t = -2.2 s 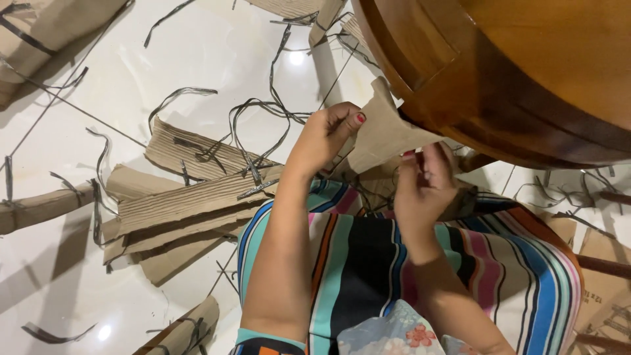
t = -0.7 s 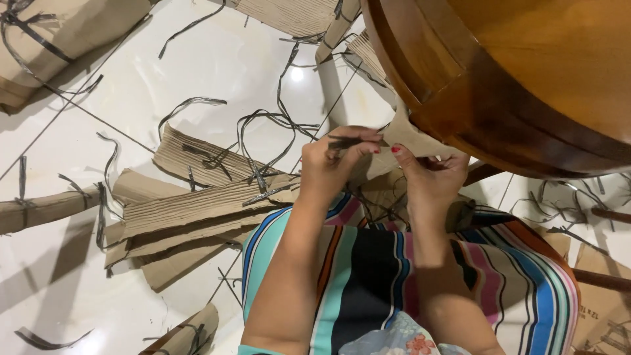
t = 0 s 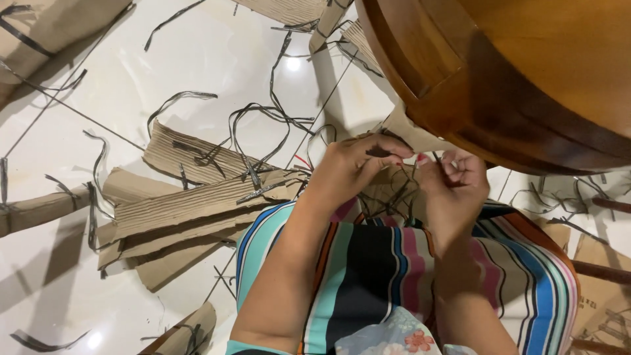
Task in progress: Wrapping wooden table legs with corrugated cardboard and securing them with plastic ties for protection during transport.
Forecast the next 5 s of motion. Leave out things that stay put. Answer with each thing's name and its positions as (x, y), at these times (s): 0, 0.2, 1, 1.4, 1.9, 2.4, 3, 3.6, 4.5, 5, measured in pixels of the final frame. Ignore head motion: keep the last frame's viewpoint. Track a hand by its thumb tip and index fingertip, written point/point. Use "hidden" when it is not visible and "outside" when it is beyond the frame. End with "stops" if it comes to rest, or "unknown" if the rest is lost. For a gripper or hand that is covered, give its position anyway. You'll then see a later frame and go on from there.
black plastic tie: (416, 160) (427, 160) (420, 152) (415, 164) (401, 157) (394, 152) (387, 148) (380, 154) (383, 149) (390, 149)
left hand: (402, 158)/(408, 152) (392, 151)/(412, 153) (407, 159)/(416, 154) (397, 159)/(411, 156) (391, 155)/(396, 151) (391, 142)/(391, 137) (352, 145)/(358, 150) (367, 153)/(368, 162) (363, 145)/(365, 154) (391, 153)/(381, 154)
right hand: (426, 162)/(444, 162) (448, 164)/(446, 156) (416, 166)/(414, 161) (401, 175)/(398, 170) (401, 165)/(406, 158) (411, 158)/(399, 150) (406, 157)/(399, 164) (400, 161)/(406, 164) (425, 162)/(415, 168) (415, 146)/(408, 156)

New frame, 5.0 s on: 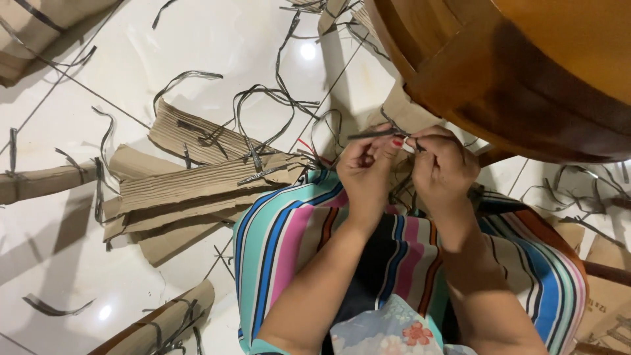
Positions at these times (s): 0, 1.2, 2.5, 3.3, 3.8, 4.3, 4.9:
left hand: (397, 137)/(387, 137) (386, 147)/(398, 140) (390, 145)/(379, 137) (387, 152)/(362, 101) (382, 155)/(365, 127) (373, 142)/(354, 124) (345, 189)/(342, 187)
right hand: (421, 130)/(414, 140) (390, 148)/(394, 150) (411, 136)/(399, 136) (401, 146)/(399, 147) (403, 149)/(397, 148) (414, 140)/(414, 140) (374, 186)/(375, 183)

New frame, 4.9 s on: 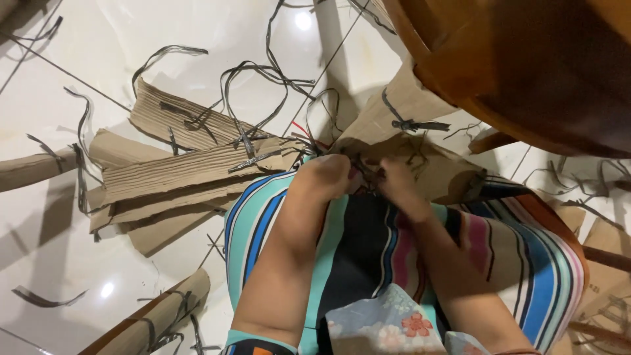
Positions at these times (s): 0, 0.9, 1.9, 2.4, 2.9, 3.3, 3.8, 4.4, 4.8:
black plastic tie: (365, 172) (371, 141) (361, 148) (355, 155) (372, 164) (376, 163) (374, 160) (364, 158) (365, 155)
left hand: (344, 177)/(341, 174) (349, 116)/(353, 110) (342, 149)/(338, 143) (335, 154)/(339, 147) (370, 168)/(370, 148) (377, 161)/(376, 156) (370, 155)/(373, 152) (354, 150)/(348, 145) (353, 167)/(357, 165)
right hand: (374, 173)/(375, 170) (418, 126)/(416, 118) (388, 140)/(386, 139) (382, 168)/(381, 163) (383, 174)/(379, 170) (379, 170)/(378, 169) (392, 163)/(378, 157) (380, 159)/(374, 165) (383, 157)/(372, 158)

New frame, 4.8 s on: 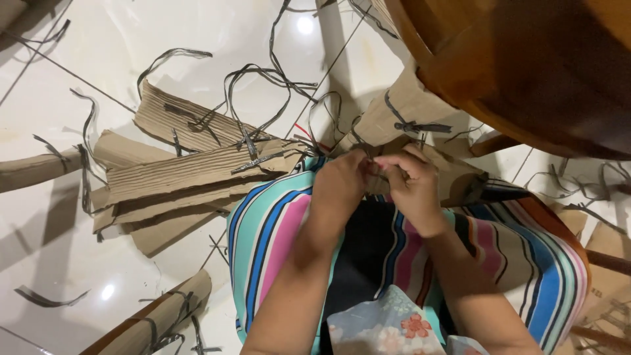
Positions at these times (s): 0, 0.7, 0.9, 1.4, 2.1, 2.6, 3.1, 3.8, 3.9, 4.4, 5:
black plastic tie: (370, 158) (369, 140) (385, 145) (384, 148) (380, 148) (376, 142) (371, 146) (368, 145) (366, 141) (358, 137) (362, 138)
left hand: (357, 169)/(361, 168) (359, 153)/(365, 155) (378, 151)/(381, 165) (371, 147)/(378, 144) (377, 147)/(383, 145) (369, 144)/(376, 140) (370, 152)/(378, 145) (367, 143)/(371, 136) (363, 139)/(367, 134) (362, 158)/(343, 128) (367, 147)/(352, 134)
right hand: (388, 160)/(376, 161) (408, 136)/(403, 134) (406, 134)/(405, 133) (396, 154)/(392, 157) (383, 155)/(384, 149) (392, 152)/(380, 147) (392, 151)/(379, 147) (379, 151)/(368, 147) (380, 150)/(368, 146) (379, 146)/(370, 141) (378, 142)/(366, 143)

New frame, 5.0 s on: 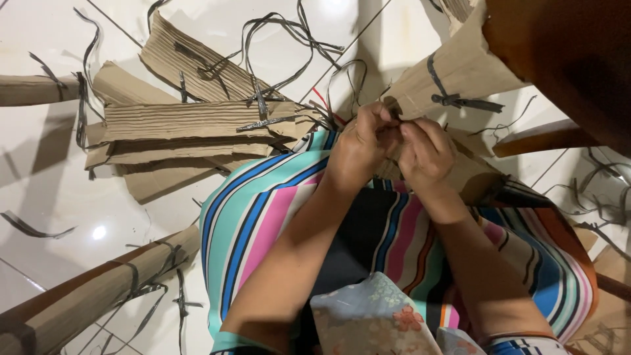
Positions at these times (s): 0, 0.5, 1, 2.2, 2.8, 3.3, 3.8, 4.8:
black plastic tie: (396, 115) (396, 121) (395, 120) (405, 139) stops
black plastic tie: hidden hidden hidden hidden hidden hidden (374, 183) (405, 174)
left hand: (396, 128)/(384, 110) (393, 127)/(367, 103) (393, 127)/(366, 114) (382, 128)/(363, 117) (405, 222)/(388, 213) (381, 213)/(367, 202) (364, 202)/(352, 195) (390, 173)/(389, 168)
right hand: (411, 124)/(398, 122) (404, 128)/(402, 128) (400, 131)/(401, 129) (418, 136)/(435, 116) (391, 192)/(391, 185) (392, 220)/(394, 218) (392, 175)/(390, 158) (425, 171)/(425, 170)

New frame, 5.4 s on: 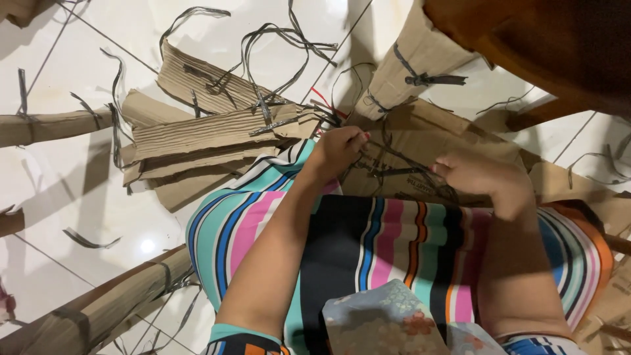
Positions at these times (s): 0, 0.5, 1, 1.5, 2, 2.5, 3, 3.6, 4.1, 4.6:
black plastic tie: (398, 156) (380, 141) (415, 93) (357, 117) (359, 103) (371, 121) (369, 139) (370, 127) stops
left hand: (361, 139)/(362, 147) (365, 137)/(365, 140) (353, 135)/(350, 137) (323, 89)/(319, 70) (345, 106)/(348, 106) (347, 131)/(352, 138) (361, 154)/(366, 155) (372, 126)/(359, 125) (370, 130)/(365, 127) (369, 136)/(362, 125)
right hand: (440, 168)/(446, 181) (396, 143)/(391, 143) (484, 108)/(471, 106) (424, 86)/(418, 79) (405, 84)/(402, 91) (391, 119)/(390, 117) (383, 140)/(383, 136) (373, 140)/(363, 147) (369, 137)/(371, 157) (373, 133)/(375, 149)

